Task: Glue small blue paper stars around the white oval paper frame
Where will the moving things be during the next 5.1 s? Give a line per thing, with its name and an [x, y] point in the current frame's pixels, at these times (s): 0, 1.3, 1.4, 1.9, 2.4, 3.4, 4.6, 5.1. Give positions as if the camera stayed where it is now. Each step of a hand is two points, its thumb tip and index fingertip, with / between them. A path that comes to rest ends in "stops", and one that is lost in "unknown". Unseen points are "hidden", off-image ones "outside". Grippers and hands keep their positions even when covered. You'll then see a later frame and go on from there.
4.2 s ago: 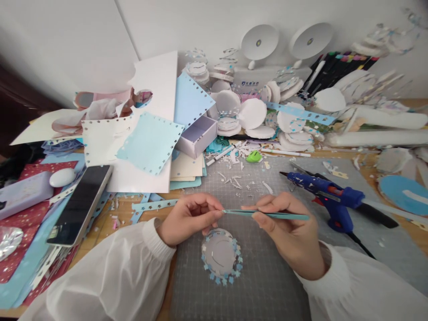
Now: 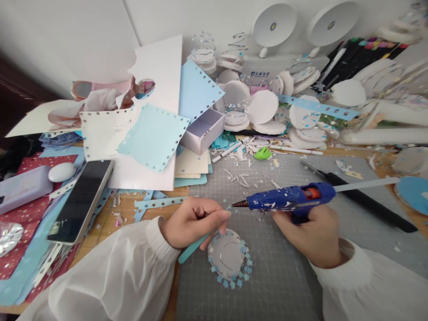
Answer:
teal tweezers: [199, 242] [209, 249] [216, 249] [215, 241] [316, 216] [276, 223] [265, 221] [262, 220]
blue hot glue gun: [291, 199] [344, 193] stops
small blue paper star: [229, 207] hidden hidden hidden [250, 215] [239, 240] [234, 244] [235, 244]
left hand: [232, 213]/[223, 237] [220, 204]/[227, 223] [219, 204]/[225, 221] [218, 199]/[205, 225] [231, 228]/[215, 245] [228, 250]/[222, 262] stops
right hand: [281, 206]/[295, 229] [306, 272]/[294, 246] [250, 273]/[229, 255] [213, 256]/[204, 244] [300, 213]/[303, 217] [270, 224]/[268, 226] [265, 215]/[263, 218] [262, 210]/[260, 218]

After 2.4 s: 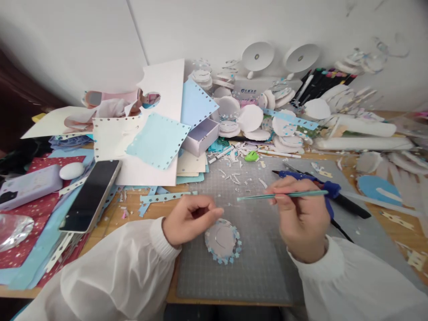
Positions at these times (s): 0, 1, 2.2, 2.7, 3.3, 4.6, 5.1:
teal tweezers: [284, 195] [259, 207] [252, 207] [249, 207] [249, 205] [255, 200] [252, 200]
small blue paper star: [239, 199] [231, 222] [227, 227] [228, 228] [227, 223] hidden hidden
left hand: [224, 210]/[212, 226] [222, 232]/[217, 241] stops
right hand: [275, 195]/[275, 196] [255, 207]/[253, 209] [252, 202]/[250, 206] [250, 199]/[249, 206] [251, 196]/[249, 201] [256, 192]/[256, 196] [254, 191]/[253, 196]

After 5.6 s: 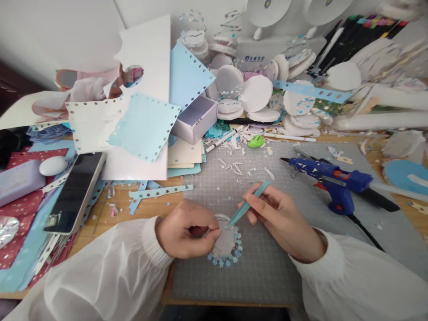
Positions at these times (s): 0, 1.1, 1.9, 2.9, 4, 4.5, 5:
teal tweezers: [248, 204] [252, 202] [253, 201] [267, 187] hidden [187, 211] [186, 207]
small blue paper star: [225, 227] [229, 227] hidden [236, 201] hidden hidden [203, 169]
right hand: [248, 194]/[247, 201] [250, 193]/[248, 198] [252, 190]/[251, 196] [272, 178]/[269, 182] [171, 271]/[175, 266] unknown

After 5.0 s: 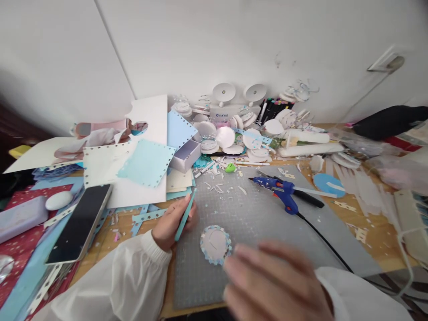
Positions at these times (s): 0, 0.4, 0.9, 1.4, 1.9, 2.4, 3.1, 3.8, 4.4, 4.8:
teal tweezers: [185, 217] [186, 225] [186, 232] [191, 235] [195, 233] [195, 234] [195, 235] [193, 237] [190, 234] [190, 234]
blue hot glue gun: [278, 187] [278, 187] [275, 185] [224, 177] [221, 182] [221, 183] [222, 182] [220, 184] [245, 196] [246, 196]
small blue paper star: [195, 188] [200, 198] [202, 204] [209, 209] [213, 211] [214, 212] [215, 212] [213, 212] [208, 206] [209, 207]
left hand: [191, 195]/[191, 218] [198, 204]/[193, 225] [201, 208]/[195, 233] [208, 213]/[199, 239] [211, 218]/[201, 242] [212, 219]/[202, 241] [213, 220]/[202, 243] [213, 219]/[203, 244] [207, 211]/[199, 239] [208, 212]/[199, 240]
right hand: [240, 292]/[224, 295] [299, 213]/[309, 207] [273, 195]/[278, 194] [216, 203]/[217, 198] [213, 211]/[216, 208] [214, 211]/[218, 210] [216, 212]/[221, 209] [215, 210]/[220, 208] [241, 207]/[241, 207] [242, 206]/[244, 208]

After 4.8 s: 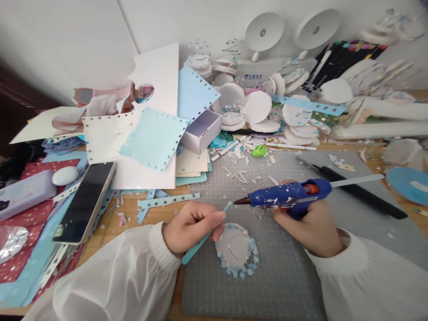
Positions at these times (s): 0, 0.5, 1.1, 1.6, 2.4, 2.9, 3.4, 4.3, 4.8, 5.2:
teal tweezers: [203, 238] [203, 238] [203, 238] [203, 240] [200, 243] [197, 244] [202, 255] [297, 191] [281, 212] [276, 212]
blue hot glue gun: [290, 195] [289, 196] [288, 196] [287, 196] [321, 189] [352, 184] stops
small blue paper star: [230, 203] [230, 204] [230, 205] [229, 205] [228, 204] [224, 200] [231, 198] [245, 195] [247, 235] [245, 232]
left hand: [229, 213]/[215, 245] [229, 212]/[214, 244] [229, 214]/[214, 244] [229, 215]/[215, 245] [228, 215]/[218, 246] [221, 209]/[219, 242] unknown

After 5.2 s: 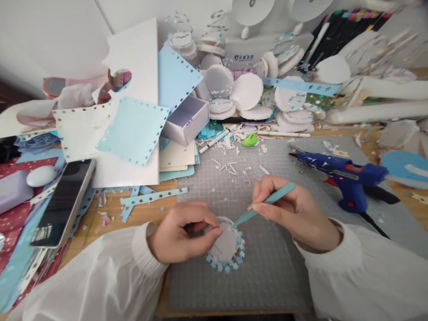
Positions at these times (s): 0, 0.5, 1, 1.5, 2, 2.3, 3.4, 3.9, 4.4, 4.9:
teal tweezers: [263, 206] [263, 206] [262, 207] [262, 209] [262, 207] [261, 206] [252, 203] [289, 166] [280, 170] [251, 172]
left hand: [221, 230]/[219, 238] [222, 230]/[219, 240] [221, 230]/[220, 239] [221, 229]/[219, 239] [220, 230]/[218, 239] [220, 230]/[218, 239] [220, 230]/[217, 242] [223, 229]/[221, 235] [183, 181]/[203, 203] [182, 182]/[200, 207]
right hand: [254, 206]/[264, 208] [255, 207]/[263, 207] [254, 208]/[261, 208] [255, 211]/[261, 210] [254, 208]/[260, 208] [253, 206]/[259, 207] [244, 200]/[251, 204] [288, 164]/[287, 165] [266, 170]/[269, 164] [239, 173]/[241, 173]

